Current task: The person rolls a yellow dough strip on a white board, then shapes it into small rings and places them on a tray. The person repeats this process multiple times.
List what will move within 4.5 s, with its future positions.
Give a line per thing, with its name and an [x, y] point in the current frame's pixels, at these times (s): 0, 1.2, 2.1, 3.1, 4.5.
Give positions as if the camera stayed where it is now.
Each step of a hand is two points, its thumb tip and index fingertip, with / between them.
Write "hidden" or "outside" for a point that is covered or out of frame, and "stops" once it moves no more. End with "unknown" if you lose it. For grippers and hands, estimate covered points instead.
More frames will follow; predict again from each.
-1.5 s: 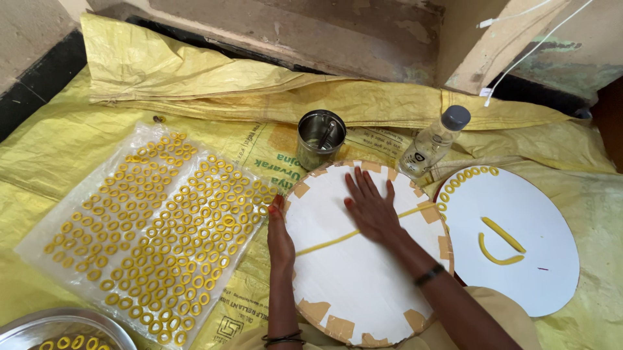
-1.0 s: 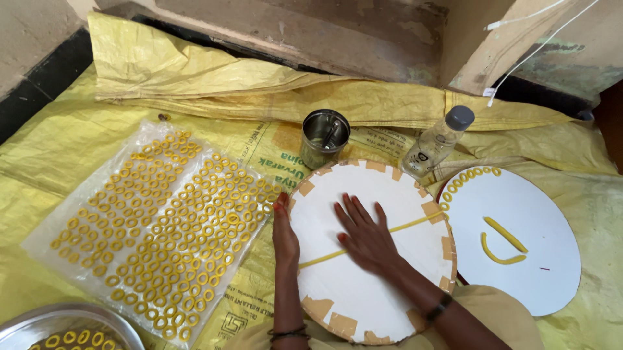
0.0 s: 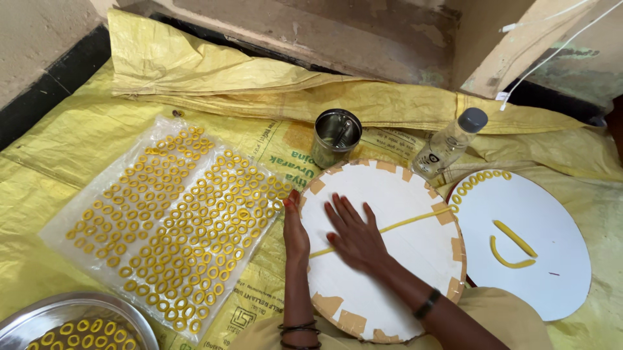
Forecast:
long yellow dough strip: [378, 232] [380, 240] [372, 218] [371, 216] [383, 237]
left hand: [283, 197]/[293, 187] [274, 192]/[292, 180] [263, 195]/[280, 186] [256, 195]/[290, 186] [263, 194]/[288, 186]
right hand: [327, 232]/[329, 202] [322, 246]/[322, 214] [297, 207]/[301, 177] [294, 206]/[298, 175] [444, 218]/[435, 206]

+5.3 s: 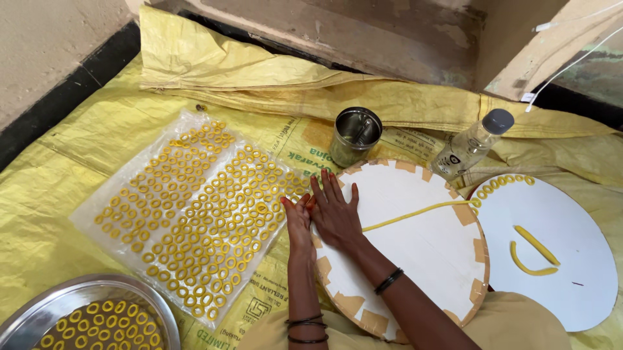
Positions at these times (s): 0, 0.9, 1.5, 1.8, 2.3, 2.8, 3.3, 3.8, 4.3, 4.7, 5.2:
long yellow dough strip: [394, 220] [398, 221] [413, 252] [404, 226] [408, 243] [404, 234] [407, 236] [412, 237] [401, 230] [415, 253] [402, 222]
left hand: [277, 187]/[308, 180] [274, 192]/[310, 183] [277, 193]/[309, 185] [275, 195]/[307, 188] [278, 194]/[307, 186] [281, 196]/[307, 189] [284, 195]/[308, 189] [286, 197]/[307, 190] [287, 197]/[308, 190] [291, 193]/[311, 187] [290, 192]/[310, 184]
right hand: [311, 210]/[315, 179] [314, 205]/[319, 175] [335, 283]/[326, 252] [318, 217]/[318, 191] [350, 241]/[350, 211] [344, 217]/[346, 190] [360, 226]/[359, 197] [361, 227]/[362, 199] [342, 215]/[342, 188] [360, 256]/[358, 225] [330, 202]/[333, 175]

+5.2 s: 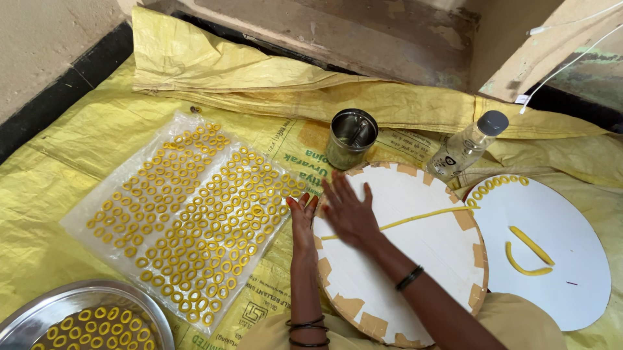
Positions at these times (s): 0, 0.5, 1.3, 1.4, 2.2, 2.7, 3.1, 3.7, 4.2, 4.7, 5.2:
long yellow dough strip: [397, 224] [409, 254] [402, 232] [404, 238] [399, 248] [387, 227] [396, 247] [380, 229] [397, 254] [383, 225] [388, 224]
left hand: [285, 194]/[304, 186] [284, 193]/[307, 186] [277, 199]/[301, 192] [277, 199]/[301, 190] [279, 203]/[300, 195] [281, 204]/[298, 196] [285, 203]/[300, 194] [287, 203]/[299, 196] [313, 207]/[308, 197] [304, 208]/[301, 200] [307, 208]/[300, 197]
right hand: [325, 204]/[328, 177] [338, 271]/[335, 239] [312, 247]/[312, 216] [314, 256]/[313, 224] [397, 229]/[397, 201] [381, 189]/[385, 165] [371, 240]/[369, 211] [368, 190]/[367, 166] [421, 237]/[417, 211] [399, 182]/[400, 160] [356, 238]/[353, 225]

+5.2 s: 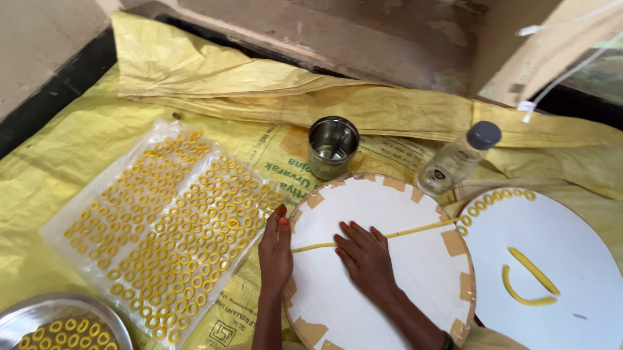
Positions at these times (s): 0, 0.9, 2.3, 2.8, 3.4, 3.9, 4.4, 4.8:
long yellow dough strip: [375, 238] [404, 230] [398, 236] [402, 235] [409, 235] stops
small yellow dough ring: hidden hidden hidden hidden [335, 239] [322, 239] [318, 240] [314, 233]
left hand: [284, 220]/[282, 206] [339, 252]/[345, 258] [337, 242]/[344, 235] [339, 253]/[345, 243] [337, 248]/[335, 242] [323, 244]/[327, 243] [320, 243]/[322, 245] [314, 237]/[312, 244]
right hand: [339, 252]/[337, 238] [373, 228]/[368, 219] [345, 257]/[339, 253] [351, 257]/[344, 259] [358, 248]/[352, 245] [354, 247]/[348, 245] stops

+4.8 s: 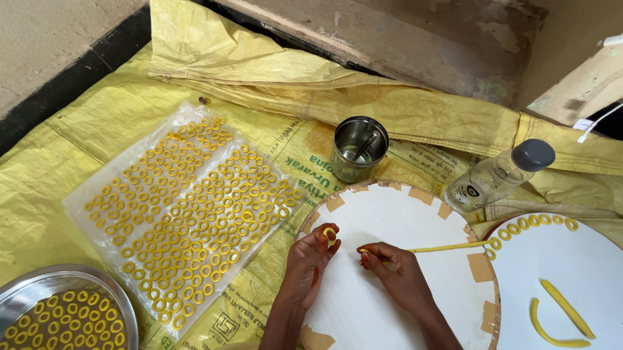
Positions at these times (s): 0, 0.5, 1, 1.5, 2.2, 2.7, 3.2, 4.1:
small yellow dough ring: [329, 235] [328, 238] [326, 239] [356, 253] [355, 251] [356, 251] [356, 254] [393, 232]
left hand: [328, 240]/[326, 246] [321, 236]/[326, 243] [319, 235]/[329, 241] [351, 253]/[357, 257] [351, 253]/[350, 250] [353, 253]/[353, 250] [355, 254]/[346, 238] [339, 243]/[338, 231]
right hand: [366, 257]/[359, 252] [366, 257]/[359, 252] [363, 258]/[358, 250] [367, 254]/[357, 244] [363, 258]/[357, 249] [362, 259]/[357, 247] [361, 260]/[356, 250] [380, 263]/[377, 247]

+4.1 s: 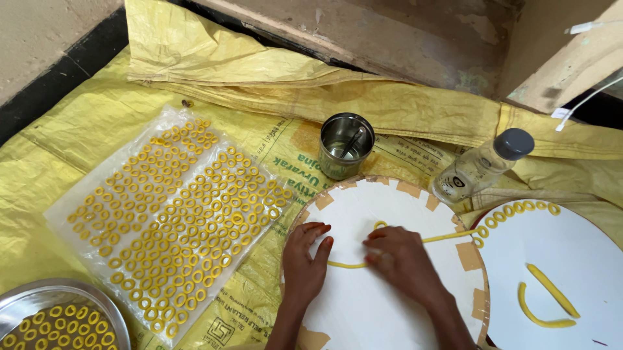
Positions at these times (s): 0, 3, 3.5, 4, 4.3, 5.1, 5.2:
long yellow dough strip: [421, 241] [434, 272] [417, 266] [395, 276] [384, 274] stops
left hand: [330, 239]/[328, 228] outside [389, 235]/[405, 240] [378, 255]/[382, 259] [366, 240]/[376, 238] stops
right hand: [371, 257]/[368, 241] [448, 249]/[442, 231] [430, 259]/[423, 243] [412, 242]/[406, 232] [392, 248]/[385, 239] [374, 251]/[369, 242] [373, 252]/[366, 244]

